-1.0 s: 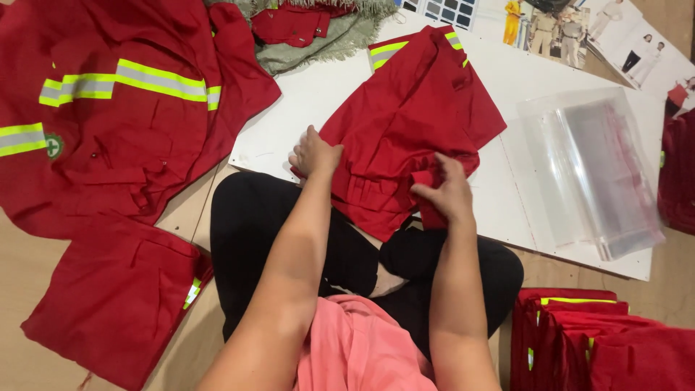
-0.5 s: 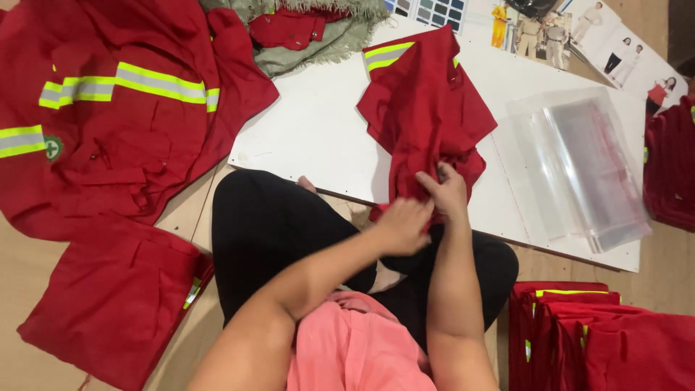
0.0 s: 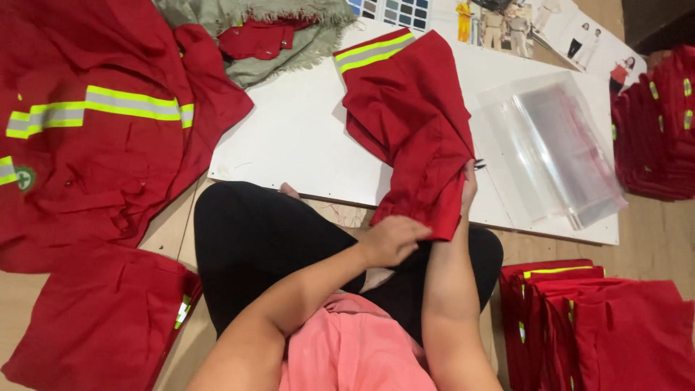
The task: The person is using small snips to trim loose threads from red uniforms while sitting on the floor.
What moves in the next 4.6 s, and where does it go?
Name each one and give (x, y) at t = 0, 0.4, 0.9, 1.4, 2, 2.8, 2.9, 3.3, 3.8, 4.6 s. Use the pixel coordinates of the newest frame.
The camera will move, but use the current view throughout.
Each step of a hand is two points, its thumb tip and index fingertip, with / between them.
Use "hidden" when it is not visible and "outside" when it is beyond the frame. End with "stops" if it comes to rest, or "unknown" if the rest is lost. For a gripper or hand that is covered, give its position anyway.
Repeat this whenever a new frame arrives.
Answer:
red trousers with reflective stripes: (418, 130) (419, 131) (412, 131) (365, 118) (360, 113) (357, 118) (359, 117) (359, 115) (364, 115) (378, 119)
small red thread snips: (477, 166) (478, 165) (465, 161) (459, 177) (455, 176) (455, 176) (455, 176) (455, 176) (455, 176) (462, 172)
left hand: (417, 244)/(429, 231) (421, 257)/(435, 248) (419, 234)/(435, 219) (249, 139)/(232, 130) (275, 135)/(266, 141) (267, 134)/(230, 126) (281, 130)/(265, 121) (315, 160)/(316, 152) (306, 145)/(305, 144) (289, 118)/(274, 124)
right hand: (469, 163)/(461, 158) (467, 162)/(456, 160) (460, 158)/(447, 160) (459, 181)/(468, 171) (403, 176)/(391, 153) (406, 204)/(403, 196) (389, 195)/(392, 188) (325, 178)/(321, 167) (311, 187)/(306, 166) (455, 172)/(458, 162)

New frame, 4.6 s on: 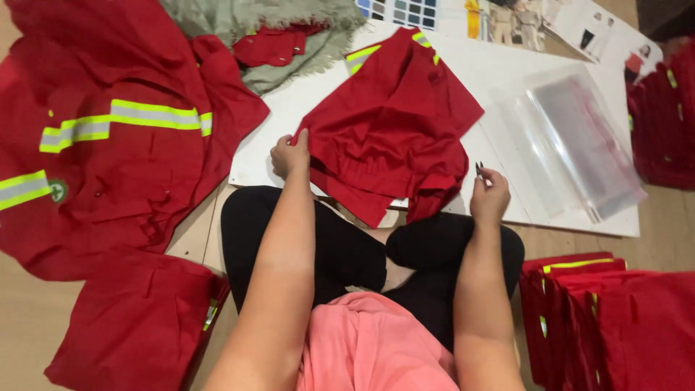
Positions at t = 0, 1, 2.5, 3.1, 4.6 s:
red trousers with reflective stripes: (393, 128) (379, 123) (404, 115) (392, 123) (402, 120)
left hand: (307, 132)/(292, 138) (263, 133)/(258, 137) (378, 199)/(382, 171) (336, 175)/(337, 154) (393, 203)/(408, 183)
right hand: (474, 178)/(477, 167) (436, 198)/(428, 177) (415, 201)/(428, 187) (419, 197)/(426, 190) (419, 194)/(418, 189)

